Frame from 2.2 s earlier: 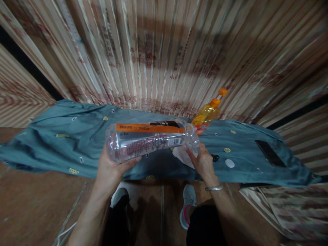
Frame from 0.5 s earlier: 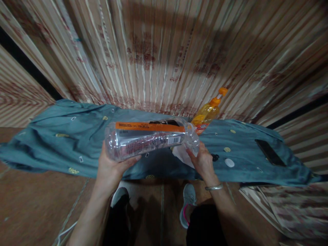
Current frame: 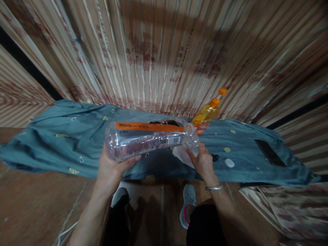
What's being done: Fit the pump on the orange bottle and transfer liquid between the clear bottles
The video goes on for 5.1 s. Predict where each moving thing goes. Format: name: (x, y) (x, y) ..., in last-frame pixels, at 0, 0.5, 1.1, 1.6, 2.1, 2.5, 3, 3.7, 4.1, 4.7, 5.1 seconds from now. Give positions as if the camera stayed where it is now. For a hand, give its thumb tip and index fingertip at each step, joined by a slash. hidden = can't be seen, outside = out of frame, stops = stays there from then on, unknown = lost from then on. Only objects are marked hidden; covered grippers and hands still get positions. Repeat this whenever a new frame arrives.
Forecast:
left hand: (141, 155)/(124, 140) (141, 154)/(124, 139) (141, 155)/(123, 136) (145, 154)/(132, 142) (146, 152)/(135, 141) (144, 151)/(134, 139) stops

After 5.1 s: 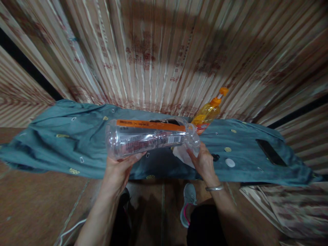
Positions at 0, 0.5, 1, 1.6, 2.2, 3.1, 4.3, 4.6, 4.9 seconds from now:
left hand: (145, 153)/(132, 140) (144, 153)/(129, 138) (144, 153)/(130, 138) (144, 153)/(131, 139) (145, 154)/(130, 138) (145, 154)/(129, 137) (143, 153)/(129, 137) (143, 154)/(127, 135) (143, 154)/(126, 132)

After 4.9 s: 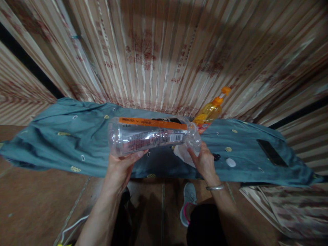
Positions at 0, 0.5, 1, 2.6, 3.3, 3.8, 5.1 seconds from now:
left hand: (145, 152)/(127, 130) (145, 150)/(131, 136) (145, 150)/(131, 132) (145, 151)/(125, 130) (146, 150)/(128, 132) (145, 150)/(133, 138) (147, 149)/(137, 139)

